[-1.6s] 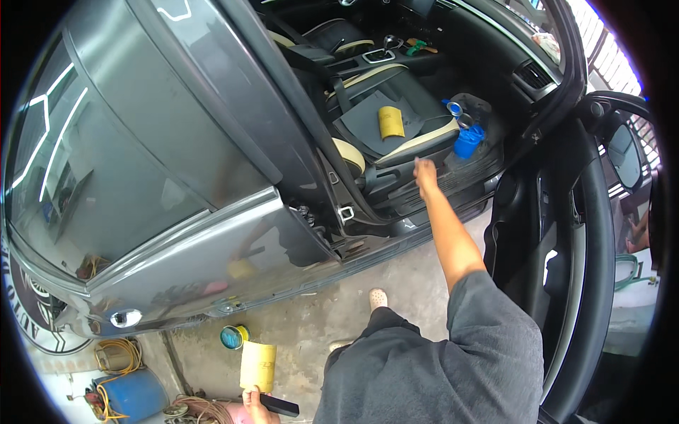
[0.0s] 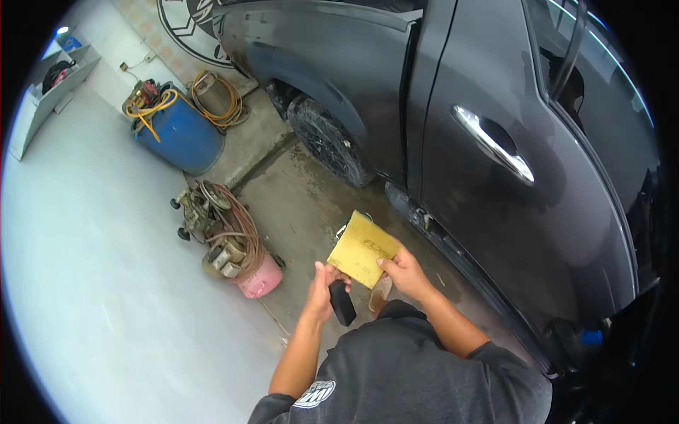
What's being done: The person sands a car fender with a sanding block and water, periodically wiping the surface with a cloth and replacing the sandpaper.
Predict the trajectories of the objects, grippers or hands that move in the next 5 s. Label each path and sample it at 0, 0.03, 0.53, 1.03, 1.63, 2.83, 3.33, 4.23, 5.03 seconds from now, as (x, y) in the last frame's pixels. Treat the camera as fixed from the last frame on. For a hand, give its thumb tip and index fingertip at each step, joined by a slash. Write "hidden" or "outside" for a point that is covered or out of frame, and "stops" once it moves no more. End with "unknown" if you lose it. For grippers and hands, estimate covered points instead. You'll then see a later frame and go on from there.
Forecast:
yellow-backed sandpaper piece: (363, 249) (355, 248) (319, 213) (284, 191) (280, 201) (254, 199) (266, 186) (220, 180) (225, 124)
black sanding block: (342, 302) (341, 299) (298, 215) hidden hidden hidden (271, 218) hidden (268, 115)
left hand: (322, 259)/(349, 258) (321, 256)/(345, 255) (307, 209)/(309, 213) (277, 181)/(281, 190) (278, 179)/(283, 186) (241, 184)/(246, 186) (248, 169)/(255, 174) (215, 178)/(225, 178) (225, 122)/(230, 122)
right hand: (382, 272)/(373, 253) (378, 262)/(369, 241) (314, 212)/(317, 199) (280, 183)/(285, 181) (293, 183)/(294, 187) (259, 203)/(267, 212) (269, 205)/(273, 215) (225, 220)/(234, 204) (262, 116)/(270, 114)

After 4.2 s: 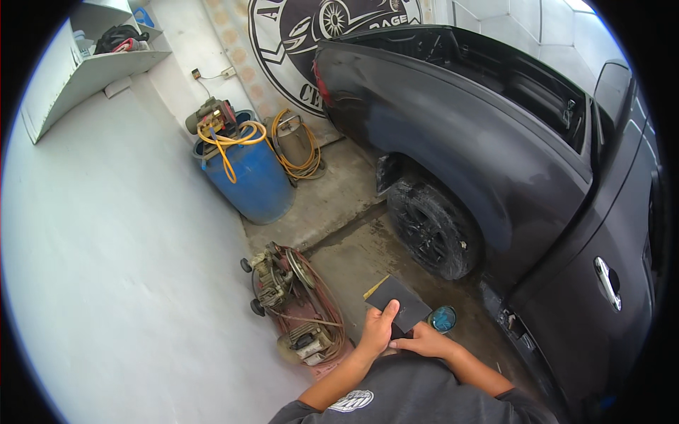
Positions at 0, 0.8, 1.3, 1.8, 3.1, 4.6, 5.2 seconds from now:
yellow-backed sandpaper piece: (399, 302) (364, 201) (315, 201) (303, 155) (297, 98) (309, 60) (352, 84)
black sanding block: hidden (414, 202) (374, 175) (355, 145) (315, 73) (322, 75) (369, 99)
left hand: (394, 300)/(404, 300) (365, 199)/(368, 199) (314, 197)/(318, 200) (306, 153)/(301, 157) (298, 93)/(299, 102) (313, 62)/(315, 60) (351, 82)/(354, 88)
right hand: (394, 350)/(392, 323) (412, 204)/(413, 200) (372, 176)/(375, 176) (349, 145)/(357, 145) (311, 74)/(315, 77) (319, 74)/(324, 75) (365, 100)/(373, 98)

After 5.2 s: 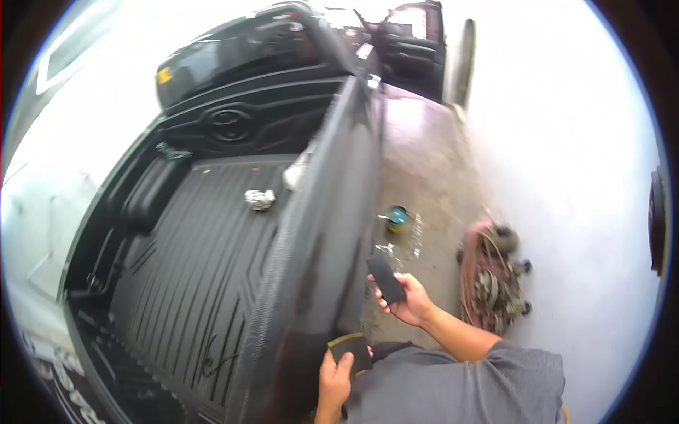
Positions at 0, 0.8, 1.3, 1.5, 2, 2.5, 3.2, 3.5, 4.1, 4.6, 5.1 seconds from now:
yellow-backed sandpaper piece: (351, 353) (412, 253) (444, 175) (446, 164) (448, 118) (444, 108) (420, 134) (420, 146) (424, 173) (428, 210) (428, 204)
black sanding block: (385, 278) (449, 239) (462, 173) (463, 157) (454, 121) (449, 109) (424, 132) (422, 142) (424, 168) (427, 208) (428, 203)
left hand: (352, 355)/(356, 344) (404, 247)/(409, 246) (439, 172)/(443, 174) (442, 160)/(445, 161) (445, 121)/(448, 123) (444, 112)/(447, 115) (424, 135)/(421, 136) (424, 149)/(422, 149) (427, 169)/(424, 173) (425, 211)/(426, 210) (429, 207)/(428, 208)
right hand: (397, 274)/(374, 281) (458, 238)/(446, 232) (465, 171)/(459, 168) (461, 158)/(461, 152) (453, 121)/(456, 116) (450, 110)/(447, 104) (432, 130)/(421, 123) (430, 140)/(419, 136) (427, 161)/(417, 165) (422, 200)/(419, 206) (400, 214)/(397, 218)

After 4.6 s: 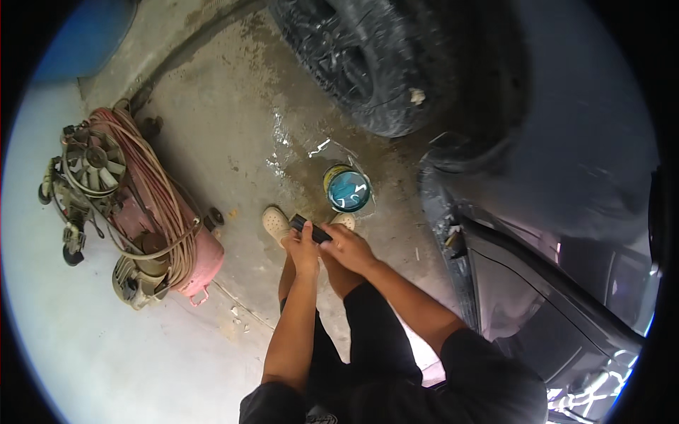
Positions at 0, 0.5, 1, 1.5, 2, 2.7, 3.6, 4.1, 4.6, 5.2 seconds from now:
yellow-backed sandpaper piece: (307, 227) (322, 244) (355, 208) (394, 216) (396, 220) outside (537, 55) (526, 12) outside hidden
black sanding block: (312, 230) (322, 245) (355, 209) (394, 217) (396, 222) outside (538, 60) (525, 17) outside hidden
blue microfiber cloth: (348, 192) (356, 193) (388, 225) (405, 211) (413, 199) hidden hidden hidden hidden hidden
left hand: (311, 220)/(311, 223) (317, 240)/(318, 238) (353, 196)/(360, 200) (394, 205)/(395, 206) (398, 204)/(403, 196) outside (553, 71)/(509, 30) (532, 3)/outside unknown
right hand: (334, 238)/(332, 221) (361, 199)/(361, 191) (407, 234)/(405, 223) (405, 208)/(392, 202) (411, 188)/(398, 181) unknown

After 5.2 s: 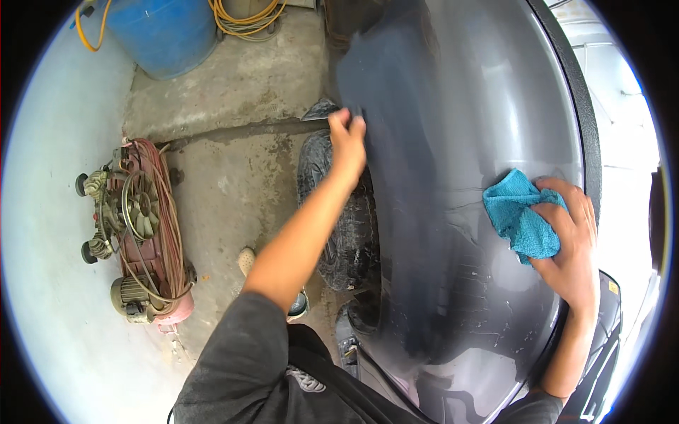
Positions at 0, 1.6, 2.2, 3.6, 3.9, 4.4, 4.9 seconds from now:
yellow-backed sandpaper piece: (355, 122) (375, 118) (400, 218) (393, 245) (407, 304) (395, 221) (371, 136)
black sanding block: (354, 124) (374, 120) (398, 220) (390, 247) (406, 305) (393, 223) (370, 137)
blue microfiber cloth: (522, 215) (508, 214) (509, 303) (506, 296) (509, 304) (516, 280) (528, 198)
left hand: (362, 125)/(350, 118) (383, 121)/(363, 111) (411, 245)/(396, 220) (403, 264)/(391, 242) (411, 310)/(402, 291) (402, 230)/(384, 209) (390, 155)/(372, 138)
right hand: (539, 244)/(543, 214) (520, 245)/(523, 219) (516, 315)/(518, 305) (513, 304)/(518, 288) (512, 308)/(518, 292) (524, 283)/(528, 269) (539, 211)/(540, 189)

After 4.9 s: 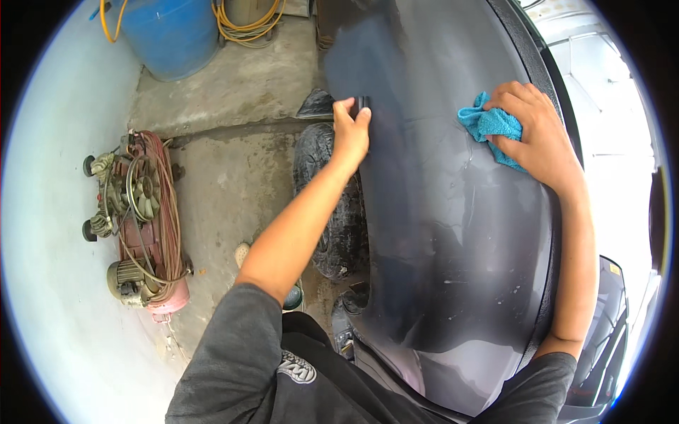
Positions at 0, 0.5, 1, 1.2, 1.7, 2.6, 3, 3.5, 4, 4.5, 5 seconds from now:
yellow-backed sandpaper piece: (361, 109) (358, 91) (377, 105) (405, 230) (418, 268) (387, 159) (380, 131) (363, 106) (340, 74) (364, 103) (344, 57)
black sanding block: (360, 110) (357, 93) (376, 106) (403, 231) (417, 270) (386, 161) (378, 133) (362, 108) (339, 75) (362, 105) (343, 58)
blue microfiber cloth: (491, 127) (494, 130) (497, 137) (499, 136) (498, 135) (494, 116) (474, 50) (478, 51) (471, 43) (476, 50) (467, 43)
left hand: (377, 123)/(362, 112) (372, 101)/(358, 95) (383, 119)/(368, 107) (408, 230)/(399, 204) (418, 267)/(409, 243) (392, 148)/(375, 138) (383, 123)/(367, 118) (367, 95)/(356, 95) (346, 73)/(338, 76) (364, 92)/(352, 91) (356, 63)/(346, 63)
right hand: (505, 138)/(500, 116) (507, 145)/(503, 120) (510, 150)/(505, 125) (511, 149)/(508, 127) (503, 139)/(505, 120) (509, 126)/(505, 105) (490, 56)/(481, 39) (493, 56)/(484, 40) (489, 50)/(478, 32) (492, 58)/(482, 39) (487, 54)/(476, 34)

